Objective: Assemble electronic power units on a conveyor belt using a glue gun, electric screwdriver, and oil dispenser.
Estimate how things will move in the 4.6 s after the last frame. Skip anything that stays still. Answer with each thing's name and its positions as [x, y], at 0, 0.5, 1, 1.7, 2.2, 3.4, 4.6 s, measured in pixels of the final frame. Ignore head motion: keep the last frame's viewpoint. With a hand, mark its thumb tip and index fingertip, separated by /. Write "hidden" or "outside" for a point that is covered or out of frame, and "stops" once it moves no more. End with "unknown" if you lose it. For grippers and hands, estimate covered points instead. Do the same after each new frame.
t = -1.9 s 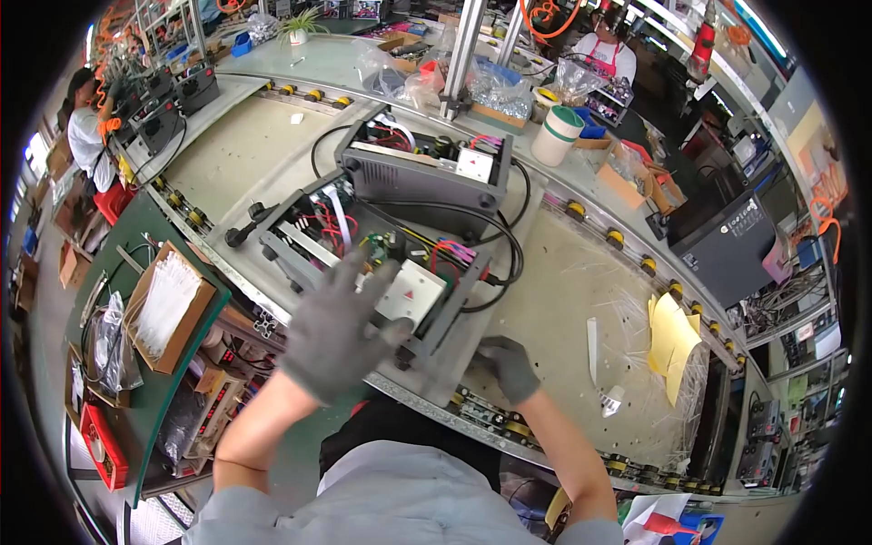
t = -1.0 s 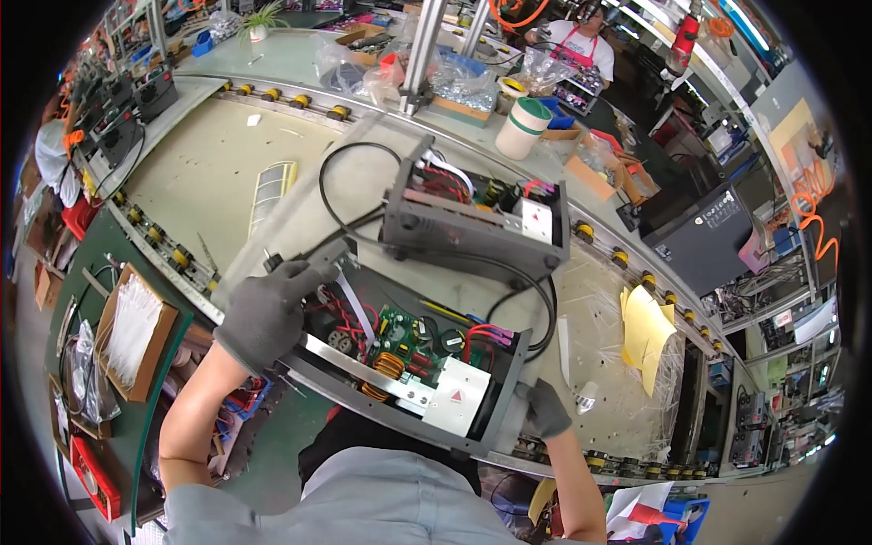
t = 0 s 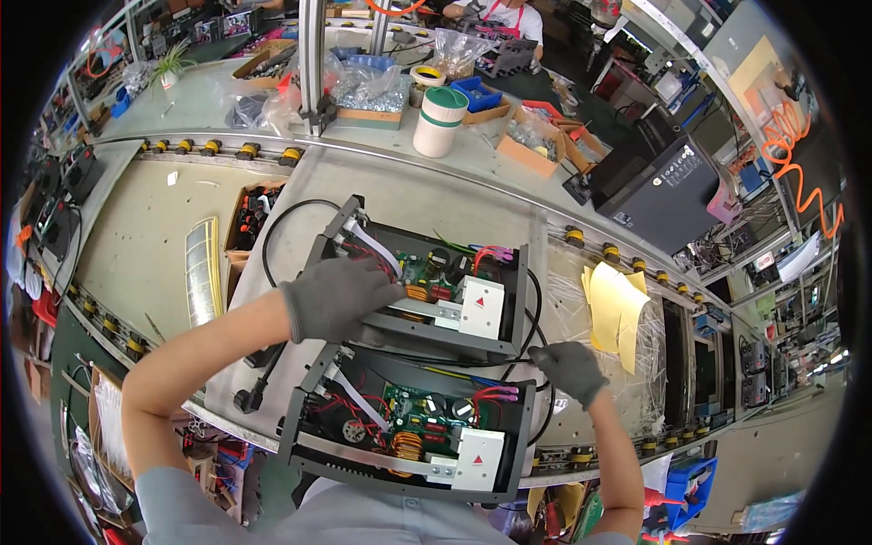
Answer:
left hand: [373, 340]/[399, 294] [398, 334]/[408, 289] [429, 275]/[434, 265] [412, 267]/[416, 261] [412, 276]/[420, 270] [399, 400]/[404, 395] [280, 293]/[285, 270]
right hand: [535, 355]/[537, 363] [586, 135]/[588, 135] [470, 301]/[444, 292] [455, 298]/[441, 291] [450, 298]/[437, 293] [462, 444]/[447, 419] [633, 510]/[656, 473]

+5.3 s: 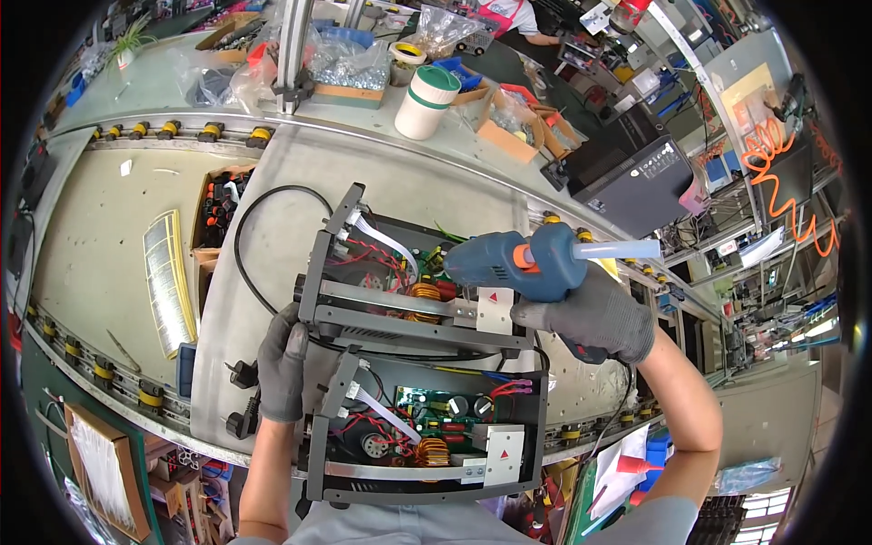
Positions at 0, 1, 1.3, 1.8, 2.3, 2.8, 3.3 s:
dark gray power unit: [416, 279] [416, 279] [416, 279] [416, 279] [416, 279] [424, 286] [449, 284]
blue glue gun: [520, 263] [531, 440] [519, 437] [551, 435] [693, 505] hidden hidden
left hand: [303, 328]/[303, 307] [317, 329]/[309, 300] [318, 330]/[310, 302] [310, 327]/[308, 299] [320, 321]/[328, 308] [317, 330]/[308, 313] [359, 327]/[339, 303]
right hand: [517, 317]/[524, 284] [536, 494]/[551, 458] [524, 487]/[544, 459] [545, 485]/[557, 452] [677, 504]/[679, 500] [638, 490]/[636, 488] [627, 393]/[648, 380]

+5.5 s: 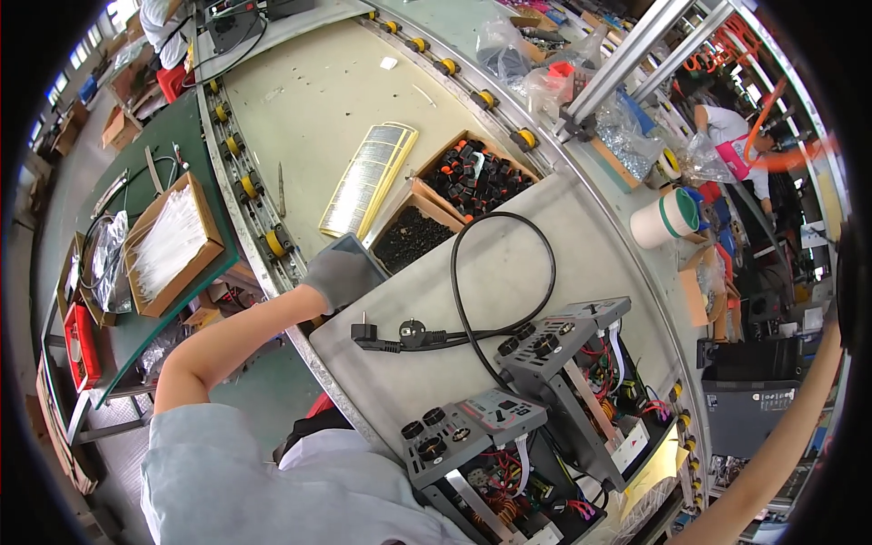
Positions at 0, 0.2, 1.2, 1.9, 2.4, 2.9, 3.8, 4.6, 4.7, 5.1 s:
red powered screwdriver: hidden hidden outside [729, 536] [729, 531] [729, 507] [726, 485] [722, 474] [722, 473] [724, 460]
left hand: [361, 280]/[353, 277] [354, 268]/[356, 263] [634, 420]/[629, 425] [657, 427]/[631, 434] [669, 379]/[657, 365] [633, 356]/[631, 348] [653, 372]/[653, 368] [637, 397]/[633, 389] stops

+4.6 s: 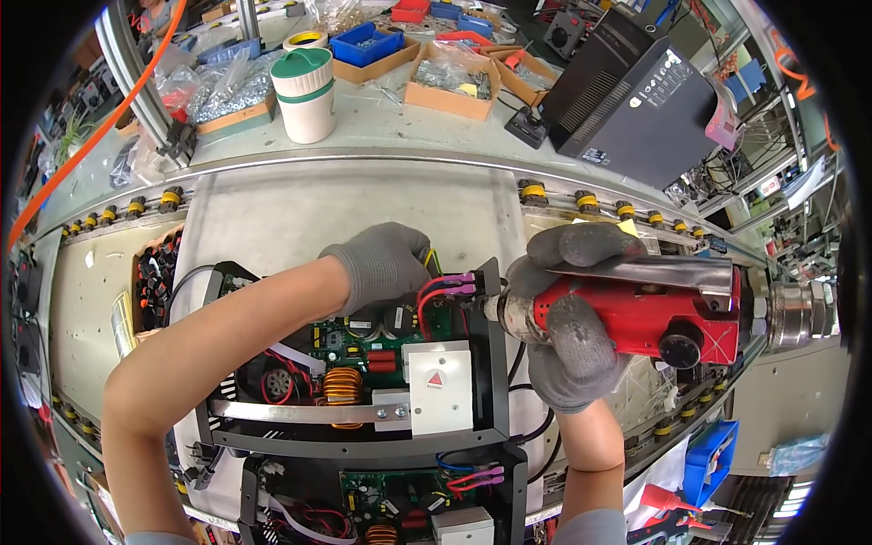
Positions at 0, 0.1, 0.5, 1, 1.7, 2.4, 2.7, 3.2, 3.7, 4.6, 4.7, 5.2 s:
red powered screwdriver: [638, 313] [634, 314] [619, 273] [580, 207] [538, 174] outside outside outside outside outside outside [656, 538]
left hand: [429, 287]/[418, 283] [427, 287]/[417, 284] [433, 288]/[420, 285] [422, 286]/[416, 281] [395, 284]/[397, 270] [377, 481]/[407, 481] [386, 524]/[399, 512] [402, 518]/[406, 522] [401, 504]/[411, 513] [399, 419]/[396, 405] [397, 418]/[396, 407] [421, 420]/[424, 410]
right hand: [535, 333]/[561, 251] [535, 335]/[553, 253] [482, 297]/[511, 218] [468, 234]/[494, 169] [448, 223]/[476, 160] unknown

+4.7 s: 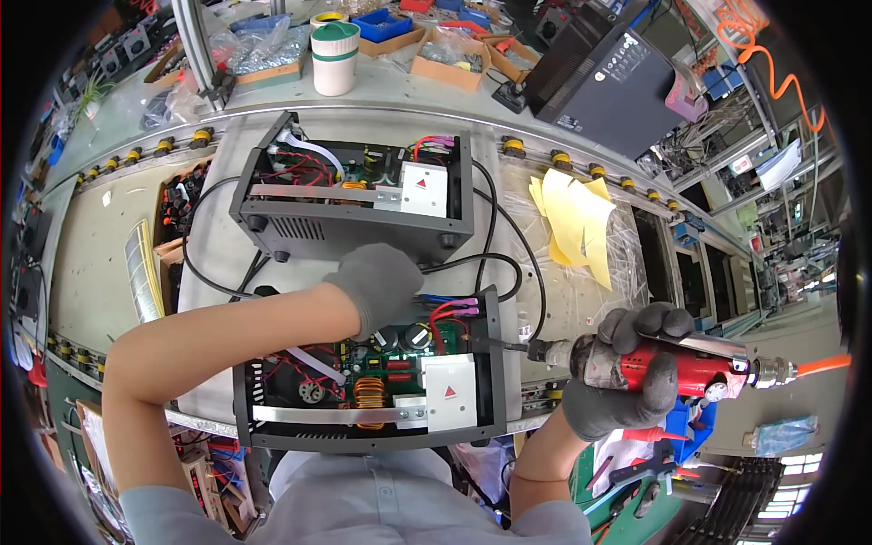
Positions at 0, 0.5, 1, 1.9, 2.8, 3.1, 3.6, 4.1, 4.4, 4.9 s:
dark gray power unit: [371, 376] [371, 376] [371, 376] [371, 376] [371, 376] [371, 376] [371, 376] [371, 376] [371, 376] [354, 345]
dark gray power unit: [354, 191] [354, 191] [354, 191] [354, 191] [354, 191] [354, 191] [351, 167] [337, 176] [352, 162] [352, 162]
red powered screwdriver: [654, 368] [633, 339] [612, 320] [557, 270] [710, 326] [567, 201] [530, 154] [600, 223] [553, 390] [582, 364]
left hand: [394, 295]/[393, 290] [414, 294]/[418, 288] [415, 298]/[414, 294] [429, 316]/[418, 301] [403, 291]/[413, 279] [235, 216]/[219, 186] [248, 188]/[248, 200] [227, 180]/[224, 190] [231, 416]/[219, 351] [238, 379]/[241, 348]
right hand: [664, 371]/[675, 318] [617, 341]/[623, 293] [549, 321]/[586, 272] [467, 282]/[502, 241] [695, 296]/[713, 232] [540, 236]/[544, 188] [505, 163]/[497, 151] [572, 238]/[569, 204] [529, 414]/[533, 370] [562, 368]/[580, 329]

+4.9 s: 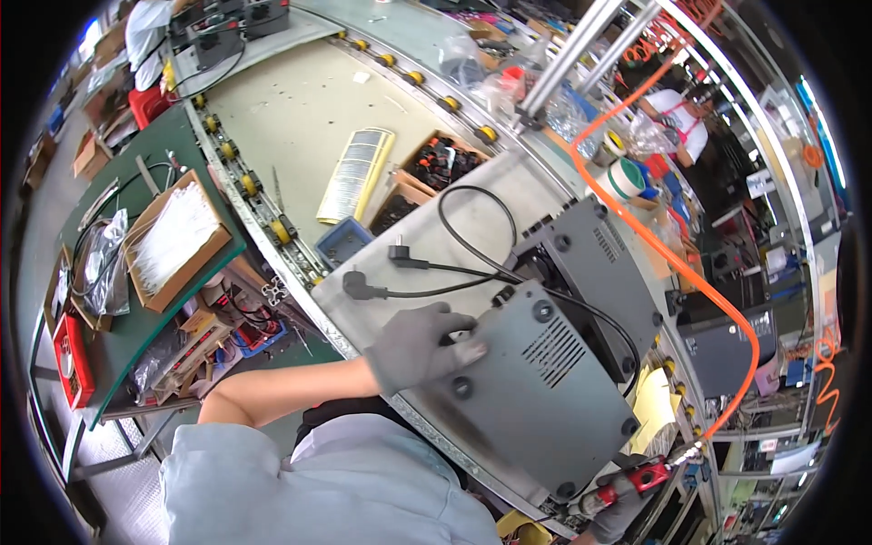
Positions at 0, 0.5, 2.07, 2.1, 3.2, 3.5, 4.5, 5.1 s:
dark gray power unit: [538, 388] [554, 373] stops
red powered screwdriver: [632, 484] [696, 458] [770, 378] [770, 376] [758, 357] [762, 358] [737, 291] [738, 312]
left hand: [484, 352]/[469, 326] [409, 213]/[409, 208] [631, 259]/[630, 271] [635, 264]/[634, 275] [646, 274]/[639, 290] [648, 270]/[637, 283] [633, 279]/[627, 284] [623, 262]/[630, 267]
right hand: [622, 479]/[642, 464] [723, 457]/[725, 431] [783, 385]/[785, 350] [783, 382]/[785, 347] [757, 347]/[762, 323] [752, 346]/[764, 321] [709, 284]/[719, 274] [711, 302]/[722, 285]

